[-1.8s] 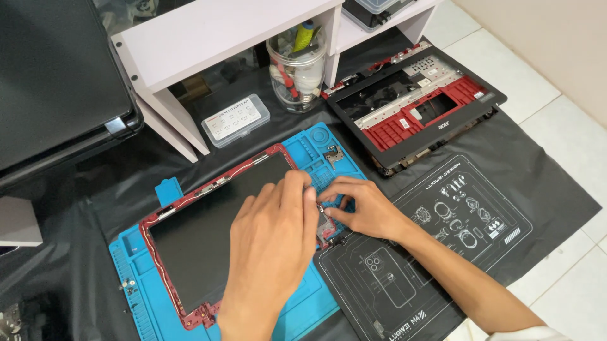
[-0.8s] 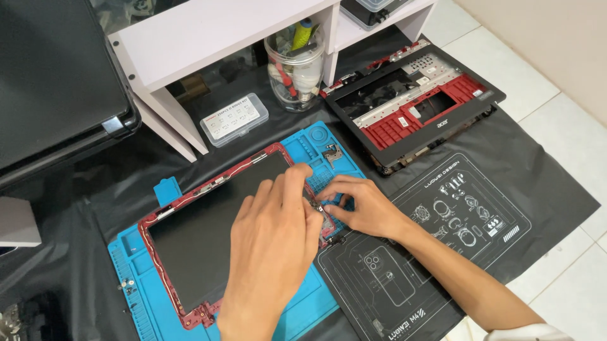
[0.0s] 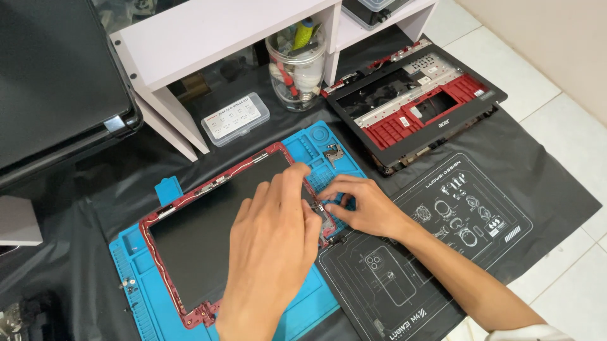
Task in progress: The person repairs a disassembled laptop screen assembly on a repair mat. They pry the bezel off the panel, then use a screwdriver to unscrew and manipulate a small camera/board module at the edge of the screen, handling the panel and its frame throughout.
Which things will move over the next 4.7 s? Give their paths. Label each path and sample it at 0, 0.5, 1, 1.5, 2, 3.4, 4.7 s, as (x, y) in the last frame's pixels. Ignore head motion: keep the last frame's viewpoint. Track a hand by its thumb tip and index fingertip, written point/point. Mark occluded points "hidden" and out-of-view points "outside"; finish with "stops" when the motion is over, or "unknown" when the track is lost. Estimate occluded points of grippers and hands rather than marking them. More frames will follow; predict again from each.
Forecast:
black-handled screwdriver: (313, 206) (313, 205) (313, 205) hidden hidden (313, 205) (271, 201)
left hand: (308, 204)/(303, 174) (309, 197)/(305, 193) (306, 206)/(302, 173) (318, 200)/(313, 180) (308, 206)/(308, 177) (306, 206)/(306, 182) (272, 200)/(267, 185)

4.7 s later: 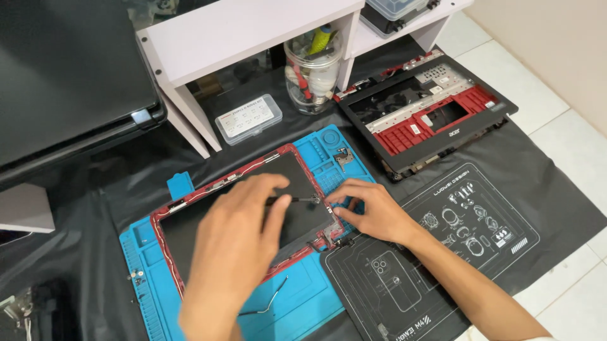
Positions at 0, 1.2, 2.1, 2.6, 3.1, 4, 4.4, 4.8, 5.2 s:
black-handled screwdriver: (283, 200) (109, 340) outside outside (164, 329) stops
small metal hinge bracket: (343, 157) (343, 157) (343, 157) (343, 157) (343, 157) (343, 158) (344, 158) (342, 159) (323, 184)
left hand: (284, 199)/(280, 184) outside outside outside outside (347, 170)/(341, 151) (346, 170)/(341, 150) (347, 165)/(340, 154) (319, 185)/(320, 175)
right hand: (335, 212)/(328, 201) (325, 210)/(319, 187) (324, 211)/(314, 180) (324, 211)/(316, 179) (332, 203)/(328, 181) (352, 181)/(356, 144) (354, 181)/(355, 145) (350, 185)/(353, 148) (330, 194)/(329, 189)

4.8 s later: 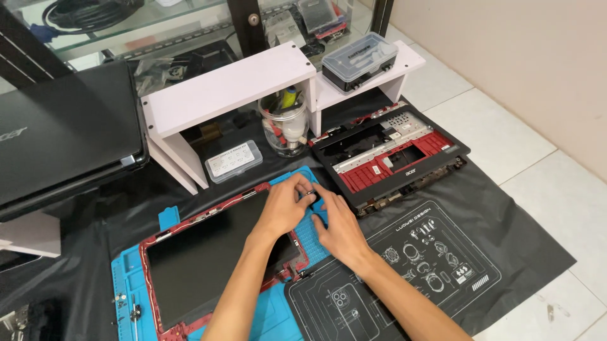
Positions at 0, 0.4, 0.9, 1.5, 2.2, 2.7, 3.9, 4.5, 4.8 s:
small metal hinge bracket: (310, 194) (290, 217) (284, 246) (284, 245) (286, 249) (287, 248) (292, 239) (295, 242) (289, 239)
left hand: (314, 200)/(308, 190) (282, 217)/(284, 208) (274, 248)/(280, 241) (275, 247)/(274, 238) (277, 254)/(267, 245) (281, 253)/(271, 244) (292, 249)/(277, 238) (291, 252)/(283, 235) (290, 251)/(275, 240)
right hand: (315, 218)/(317, 185) (296, 226)/(297, 221) (295, 233)/(289, 232) (294, 237)/(293, 232) (292, 239)/(291, 243) (293, 236)/(293, 241) (300, 229)/(300, 229) (301, 227)/(300, 233) (297, 229)/(296, 231)

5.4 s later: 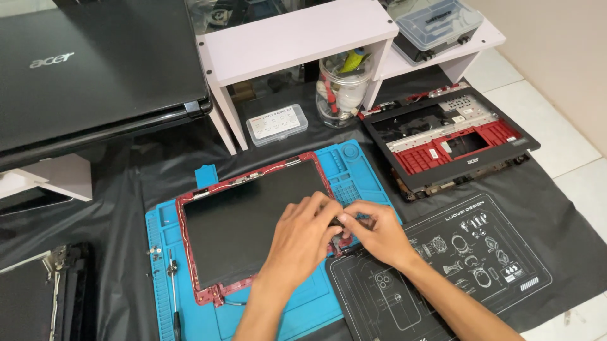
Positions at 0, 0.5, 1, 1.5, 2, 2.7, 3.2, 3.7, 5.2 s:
small metal hinge bracket: (339, 222) (340, 222) (342, 225) (349, 216) (352, 212) (347, 211) (351, 209) (346, 209) (202, 290)
left hand: (339, 230)/(337, 211) (339, 228)/(338, 215) (338, 233)/(336, 219) (341, 231)/(343, 213) (340, 231)/(341, 225) (339, 213)/(332, 222) (343, 212)/(339, 221) (340, 221)/(330, 209) (196, 312)/(194, 304)
right hand: (343, 219)/(339, 221) (344, 217)/(344, 222) (346, 217)/(347, 224) (350, 210)/(349, 221) (357, 202)/(352, 209) (356, 209)/(353, 206) (361, 202)/(351, 216) (357, 202)/(348, 215) (210, 293)/(207, 272)

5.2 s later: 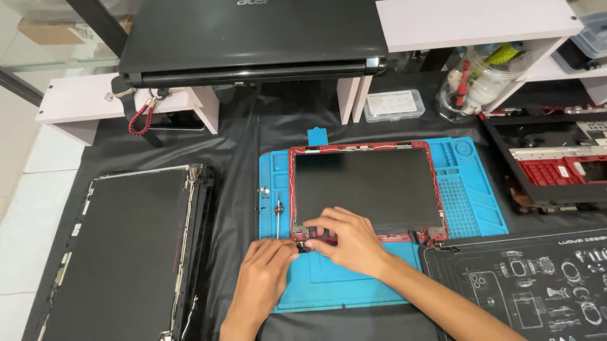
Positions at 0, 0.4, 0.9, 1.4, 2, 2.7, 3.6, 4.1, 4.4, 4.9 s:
black-handled screwdriver: (278, 230) (278, 230) (278, 230) (278, 230) (278, 230) (278, 230) (277, 248) (260, 221) (266, 213) (271, 211)
left hand: (294, 257)/(295, 249) (293, 258)/(294, 253) (294, 259)/(293, 255) (292, 260)/(292, 257) (297, 262)/(298, 253) (297, 254)/(292, 238) (281, 254)/(269, 259) (251, 222)/(243, 224) (255, 211)/(253, 209) (264, 207)/(261, 209)
right hand: (308, 246)/(308, 226) (309, 245)/(307, 230) (308, 247)/(307, 233) (308, 246)/(307, 234) (318, 241)/(309, 238) (320, 240)/(310, 239) (315, 250)/(304, 239) (316, 246)/(310, 237) (317, 235)/(318, 218) (324, 226)/(322, 215)

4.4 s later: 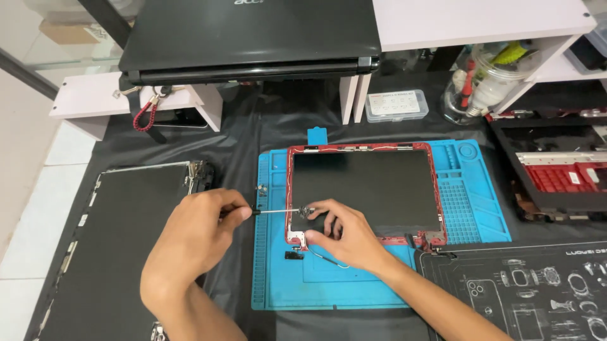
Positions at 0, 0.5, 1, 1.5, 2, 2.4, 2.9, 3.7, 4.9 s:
left hand: (243, 209)/(241, 208) (255, 205)/(253, 207) (257, 205)/(250, 212) (258, 206)/(249, 216) (259, 207)/(251, 214) (257, 208)/(250, 213) (241, 207)/(235, 208) (247, 206)/(240, 207) (253, 205)/(250, 196)
right hand: (310, 235)/(312, 218) (318, 226)/(316, 216) (317, 225)/(317, 220) (317, 226)/(317, 222) (319, 224)/(319, 221) (328, 213)/(327, 218) (324, 215)/(319, 217) (319, 221)/(320, 221) (317, 228)/(316, 223)

